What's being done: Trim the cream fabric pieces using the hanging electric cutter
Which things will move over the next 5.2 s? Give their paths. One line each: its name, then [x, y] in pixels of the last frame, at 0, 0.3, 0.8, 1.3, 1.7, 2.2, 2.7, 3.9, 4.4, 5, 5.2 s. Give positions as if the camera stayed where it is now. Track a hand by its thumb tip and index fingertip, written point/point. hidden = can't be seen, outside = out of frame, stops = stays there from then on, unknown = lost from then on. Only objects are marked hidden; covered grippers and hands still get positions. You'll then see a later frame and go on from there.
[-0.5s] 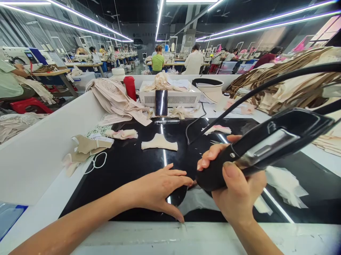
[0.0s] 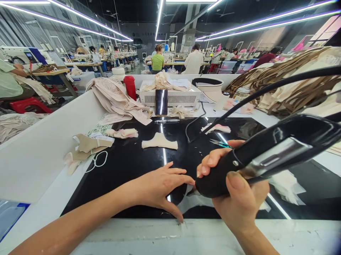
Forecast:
black electric cutter: [269, 154] [272, 156] [263, 165] [297, 156] [304, 158] [295, 160] [281, 152] [265, 155] [257, 159] [254, 168] [269, 168]
sheer fabric piece: [193, 201] [192, 202] [186, 202] [195, 199] [180, 191] [178, 194] [178, 191] [177, 189] [175, 190] [175, 193] [182, 189]
left hand: [188, 227]/[198, 187] [187, 227]/[198, 188] [186, 229]/[200, 185] [182, 212]/[185, 199] [171, 173]/[173, 178] [176, 177]/[176, 180] [179, 208]/[191, 187] [176, 220]/[191, 190] [177, 221]/[189, 194] [176, 220]/[192, 191] [178, 207]/[189, 184]
right hand: [227, 167]/[230, 145] [227, 169]/[231, 147] [218, 180]/[221, 155] [252, 165]/[254, 141] [255, 163]/[261, 143] [248, 168]/[253, 147] [235, 160]/[242, 140] [219, 164]/[229, 144] [216, 170]/[223, 149] [211, 183]/[217, 157] [222, 177]/[229, 154]

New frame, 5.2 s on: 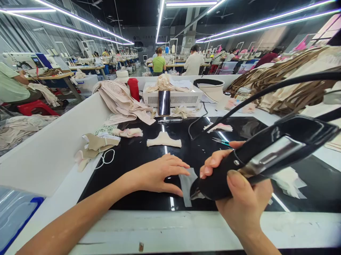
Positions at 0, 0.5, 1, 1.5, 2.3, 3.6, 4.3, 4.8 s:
black electric cutter: [266, 156] [294, 148] [278, 150] [277, 151] [273, 152] [306, 148] [286, 147] [306, 147]
sheer fabric piece: [187, 184] [196, 183] [197, 187] [196, 186] [194, 184] [197, 187] [195, 188] [200, 185]
left hand: [184, 200]/[194, 179] [188, 195]/[192, 194] [190, 197]/[198, 195] [191, 197]/[200, 194] [186, 209]/[199, 195] [194, 216]/[204, 192] stops
right hand: [225, 166]/[231, 146] [251, 152]/[263, 138] [236, 156]/[245, 139] [233, 161]/[242, 143] [232, 159]/[240, 141] [256, 149]/[265, 139] [246, 150]/[257, 138] [261, 148]/[267, 141]

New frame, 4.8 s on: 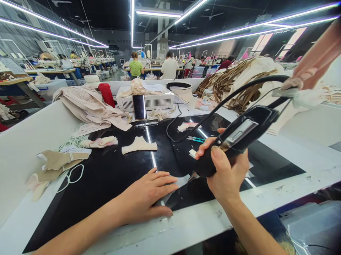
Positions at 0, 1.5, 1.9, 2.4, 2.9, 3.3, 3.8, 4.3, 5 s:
black electric cutter: [235, 140] [223, 120] stops
sheer fabric piece: [176, 186] [163, 196] [152, 179] [140, 145] [139, 146] [137, 146] hidden hidden hidden
left hand: [173, 219]/[180, 189] [158, 178]/[158, 179] [155, 165]/[155, 162] [136, 144]/[136, 137] [134, 145]/[137, 138] [132, 146]/[135, 141] [146, 151]/[150, 151] unknown
right hand: [210, 144]/[215, 137] [160, 185]/[153, 176] [160, 167]/[160, 174] [147, 140]/[145, 143] [144, 142]/[143, 145] [144, 145]/[141, 146] [194, 196]/[190, 201] [216, 178]/[211, 174] [213, 176]/[206, 173]

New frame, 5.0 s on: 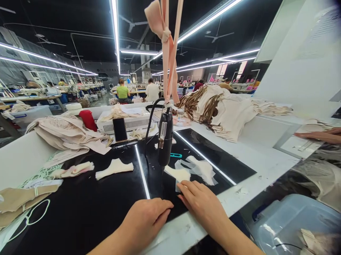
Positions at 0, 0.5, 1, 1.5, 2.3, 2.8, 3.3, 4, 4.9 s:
sheer fabric piece: [179, 184] [174, 191] [162, 206] [149, 216] [144, 217] [135, 219] [134, 217] [128, 208] [131, 204]
left hand: [166, 209]/[173, 208] [165, 207]/[174, 207] [156, 200]/[163, 199] [137, 213]/[140, 209] [146, 203]/[148, 208] [144, 205]/[148, 200] [141, 202]/[143, 205] [132, 191]/[135, 191] [130, 187]/[134, 185]
right hand: [182, 191]/[178, 189] [185, 209]/[175, 204] [178, 233]/[171, 237] [178, 221]/[169, 218] [165, 214]/[160, 207] [161, 208]/[158, 216] [166, 207]/[164, 212] [155, 209]/[153, 214] [195, 171]/[192, 172]

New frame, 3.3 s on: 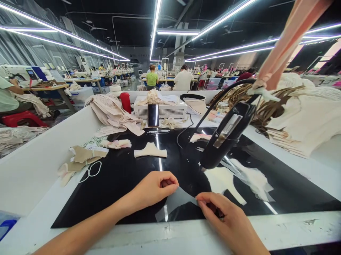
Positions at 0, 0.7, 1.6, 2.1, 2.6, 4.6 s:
sheer fabric piece: [177, 201] [172, 191] [178, 187] stops
sheer fabric piece: hidden hidden [235, 165] [266, 167] [292, 176] [189, 200]
left hand: [176, 188]/[177, 191] [166, 175]/[168, 176] [164, 171]/[165, 170] [166, 172]/[166, 170] [165, 172]/[166, 170] [181, 176]/[169, 184]
right hand: [201, 201]/[197, 204] [188, 199]/[185, 202] [240, 175]/[234, 175] [271, 159]/[265, 160] [304, 162]/[295, 166] [209, 213]/[209, 231]

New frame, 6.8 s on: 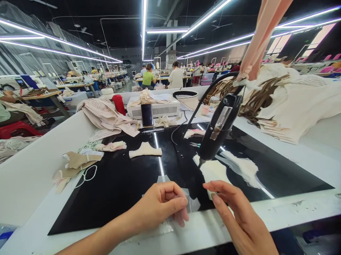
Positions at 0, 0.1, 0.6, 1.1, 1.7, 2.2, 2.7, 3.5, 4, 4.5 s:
sheer fabric piece: [166, 181] [166, 181] [166, 181] [154, 178] [154, 179] [153, 179] [155, 174] [158, 176] [157, 176] [168, 190]
sheer fabric piece: [180, 206] [179, 209] [170, 187] [165, 188] [165, 188] [164, 188] [167, 182] [169, 182] [168, 184] [178, 200]
left hand: [193, 200]/[184, 206] [195, 203]/[185, 208] [169, 185]/[167, 178] [164, 185]/[160, 182] [161, 188]/[158, 185] [162, 185]/[158, 186] [172, 194]/[170, 190] [172, 195]/[171, 190] [172, 196]/[171, 190] [174, 204]/[172, 202]
right hand: [213, 196]/[207, 186] [207, 198]/[196, 188] [178, 185]/[176, 187] [174, 189]/[169, 186] [173, 187]/[171, 187] [173, 187]/[171, 191] [173, 188]/[173, 195] [174, 189]/[172, 194] [176, 190]/[172, 190] [221, 142]/[230, 114]

